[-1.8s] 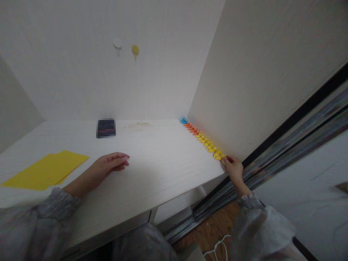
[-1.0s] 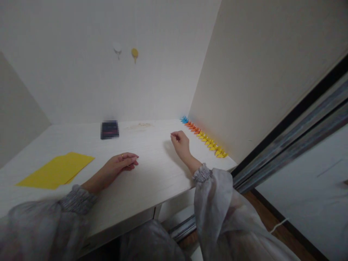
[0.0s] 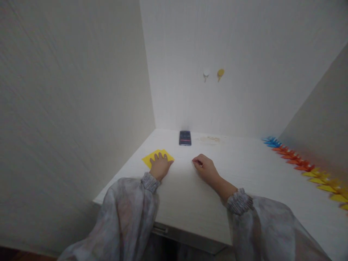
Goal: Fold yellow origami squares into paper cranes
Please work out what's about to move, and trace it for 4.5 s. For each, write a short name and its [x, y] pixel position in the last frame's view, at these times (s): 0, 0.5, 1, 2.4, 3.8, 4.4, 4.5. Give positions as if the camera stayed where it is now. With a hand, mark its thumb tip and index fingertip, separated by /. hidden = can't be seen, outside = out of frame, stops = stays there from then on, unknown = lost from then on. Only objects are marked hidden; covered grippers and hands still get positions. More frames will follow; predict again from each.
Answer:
yellow origami paper square: [158, 157] [159, 156] [169, 150] [187, 162] [186, 158] [189, 157] [190, 157]
left hand: [172, 160]/[165, 156] [167, 157]/[166, 160] [169, 150]/[170, 148] [181, 156]/[181, 157] [188, 156]/[187, 152] [190, 158]/[194, 155] [190, 156]/[195, 156]
right hand: [195, 162]/[192, 163] [193, 164]/[190, 165] [193, 162]/[190, 158] [195, 161]/[198, 164] [196, 168]/[191, 168] [199, 165]/[199, 165] [200, 162]/[199, 162]

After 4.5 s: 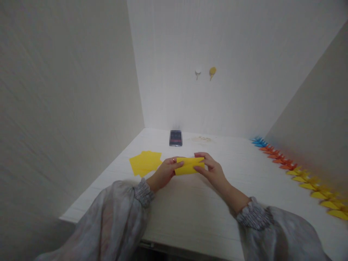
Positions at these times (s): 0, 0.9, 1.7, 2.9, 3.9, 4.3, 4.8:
yellow origami paper square: [189, 165] [188, 172] [189, 174] [188, 169] [186, 176] stops
left hand: [185, 160]/[190, 160] [188, 170]/[187, 167] [190, 170]/[186, 167] [186, 164]/[183, 164] [178, 181]/[180, 181] [180, 181]/[181, 181] [181, 183]/[181, 178]
right hand: [196, 167]/[195, 167] [190, 167]/[190, 167] [190, 167]/[191, 170] [191, 166]/[191, 167] [194, 181]/[191, 183] [194, 181]/[191, 183] [194, 183]/[192, 185]

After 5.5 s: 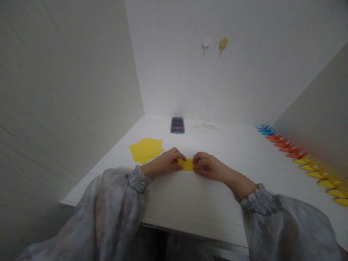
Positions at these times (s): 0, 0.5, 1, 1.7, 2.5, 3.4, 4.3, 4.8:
yellow origami paper square: [188, 165] [186, 165] [187, 165] [189, 165] [188, 164] [185, 165] [191, 148] [190, 150]
left hand: [183, 169]/[186, 161] [182, 168]/[189, 163] [182, 167]/[189, 165] [183, 167]/[188, 165] [185, 163]/[186, 162] [183, 163]/[181, 156] [190, 147]/[187, 145] [190, 148]/[188, 149]
right hand: [196, 170]/[194, 172] [196, 171]/[187, 166] [197, 171]/[187, 164] [206, 168]/[200, 164] [195, 170]/[188, 164] [193, 166]/[191, 167] [194, 151]/[194, 158] [196, 152]/[193, 154]

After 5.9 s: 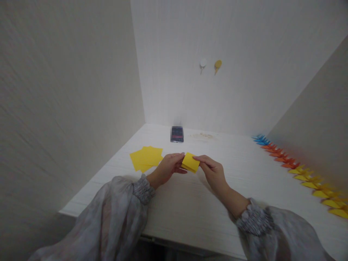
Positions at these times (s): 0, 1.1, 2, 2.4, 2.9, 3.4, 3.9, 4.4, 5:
yellow origami paper square: [190, 162] [193, 163] [193, 164] [193, 164] [193, 167] [190, 162] [192, 172] [187, 174] [186, 174]
left hand: [186, 154]/[190, 159] [189, 162]/[188, 162] [190, 161]/[191, 162] [189, 161]/[189, 162] [189, 162]/[188, 163] [186, 158]/[186, 160] [190, 163]/[191, 162] [186, 160]/[184, 163] [189, 162]/[186, 165]
right hand: [199, 162]/[193, 159] [195, 160]/[194, 162] [197, 159]/[194, 163] [197, 160]/[195, 164] [198, 159]/[196, 166] [195, 159]/[191, 161] [193, 164]/[191, 169] [191, 167]/[191, 175] [188, 165]/[189, 170]

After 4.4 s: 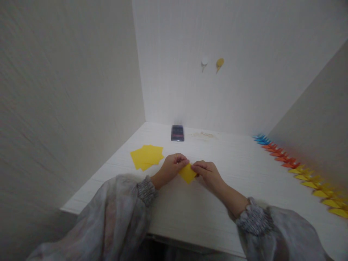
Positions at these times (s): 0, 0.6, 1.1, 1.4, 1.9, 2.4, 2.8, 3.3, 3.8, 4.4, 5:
yellow origami paper square: [188, 173] [188, 173] [180, 164] [185, 173] [200, 161] [191, 170] [193, 170] [192, 173] [189, 172] stops
left hand: [188, 159]/[185, 162] [190, 162]/[188, 165] [181, 154]/[180, 158] [188, 161]/[186, 163] [188, 162]/[186, 162] [190, 160]/[191, 163] [190, 161]/[192, 160] [189, 165]/[191, 163] [188, 164]/[188, 165] [189, 165]/[190, 167] [189, 164]/[192, 168]
right hand: [192, 167]/[193, 174] [190, 165]/[190, 169] [198, 163]/[198, 168] [189, 165]/[188, 168] [203, 156]/[203, 161] [193, 164]/[192, 168] [195, 162]/[192, 167] [194, 163]/[190, 168] [192, 165]/[189, 164] [194, 168]/[190, 164] [197, 170]/[192, 167]

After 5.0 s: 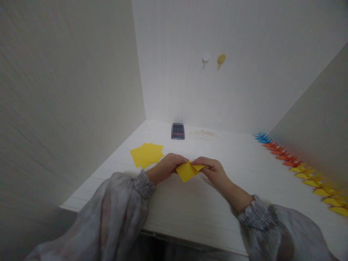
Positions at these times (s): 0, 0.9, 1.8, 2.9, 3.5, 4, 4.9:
left hand: [189, 162]/[191, 165] [188, 158]/[188, 162] [188, 157]/[187, 163] [190, 162]/[188, 163] [190, 162]/[188, 163] [189, 159]/[187, 160] [188, 158]/[187, 159]
right hand: [197, 167]/[191, 165] [192, 162]/[191, 161] [192, 161]/[193, 165] [191, 162]/[192, 167] [191, 163]/[193, 167] [194, 159]/[194, 161] [198, 156]/[195, 158]

